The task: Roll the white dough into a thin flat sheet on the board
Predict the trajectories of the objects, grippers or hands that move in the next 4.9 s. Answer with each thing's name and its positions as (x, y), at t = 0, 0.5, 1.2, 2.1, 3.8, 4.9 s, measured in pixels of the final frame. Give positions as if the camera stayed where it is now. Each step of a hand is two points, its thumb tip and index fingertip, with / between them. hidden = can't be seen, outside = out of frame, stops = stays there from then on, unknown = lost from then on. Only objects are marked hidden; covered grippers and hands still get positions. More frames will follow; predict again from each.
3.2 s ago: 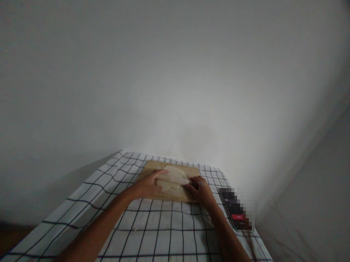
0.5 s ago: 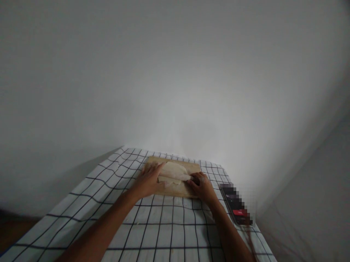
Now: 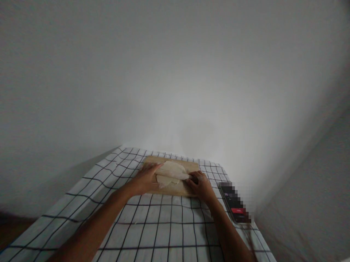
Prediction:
light wooden rolling pin: (173, 174) (173, 174) (173, 174) (174, 174) (173, 176) (175, 163)
left hand: (163, 184)/(165, 165) (163, 183)/(164, 165) (163, 180)/(163, 163) (160, 183)/(162, 184) (165, 169)/(169, 165) (176, 153)/(172, 156)
right hand: (187, 180)/(189, 176) (188, 180)/(189, 176) (187, 180)/(189, 176) (187, 180)/(188, 176) (186, 173)/(185, 170) (184, 154)/(185, 158)

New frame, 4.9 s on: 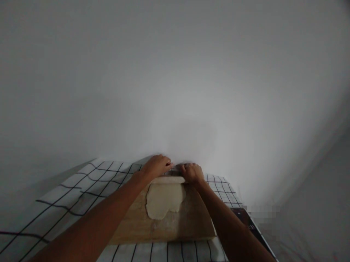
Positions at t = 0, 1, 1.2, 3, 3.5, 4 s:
light wooden rolling pin: (172, 180) (176, 198) (175, 204) (172, 179) (169, 181) (167, 203)
left hand: (173, 166)/(168, 170) (163, 187)/(167, 183) (162, 195)/(167, 188) (172, 168)/(170, 169) (168, 174)/(168, 174) (161, 194)/(167, 187)
right hand: (183, 166)/(184, 171) (191, 194)/(187, 194) (192, 201)/(187, 200) (177, 166)/(178, 171) (177, 171)/(176, 174) (170, 187)/(170, 185)

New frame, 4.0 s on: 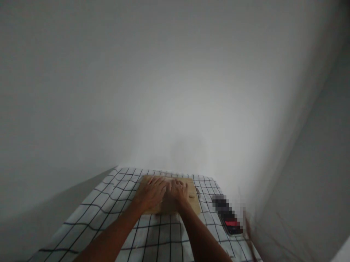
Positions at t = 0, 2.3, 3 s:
light wooden rolling pin: (168, 194) (164, 185) (164, 192)
left hand: (164, 188)/(168, 184) (158, 182)/(161, 179) (155, 196)/(162, 187)
right hand: (170, 183)/(170, 183) (172, 180)/(170, 182) (169, 193)/(171, 188)

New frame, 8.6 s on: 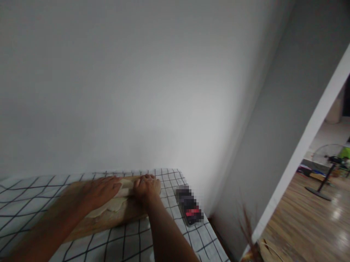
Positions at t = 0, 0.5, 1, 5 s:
light wooden rolling pin: (121, 192) (122, 198) (120, 204) (105, 207)
left hand: (114, 188)/(120, 183) (110, 198)/(119, 191) (108, 207)/(118, 196) (79, 229)/(92, 213)
right hand: (140, 179)/(141, 181) (138, 189)/(138, 192) (136, 200)/(138, 194) (117, 209)/(122, 204)

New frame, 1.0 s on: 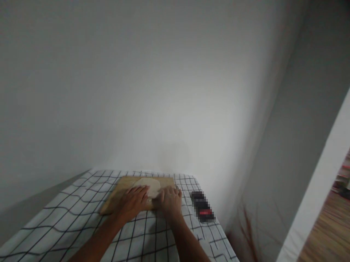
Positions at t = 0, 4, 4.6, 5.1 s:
light wooden rolling pin: (152, 195) (144, 195) (145, 188) (148, 186)
left hand: (145, 195)/(150, 189) (131, 204)/(136, 197) (138, 183)/(141, 178) (141, 179)/(144, 177)
right hand: (162, 194)/(163, 191) (151, 198)/(154, 195) (152, 185)/(153, 186) (151, 184)/(153, 186)

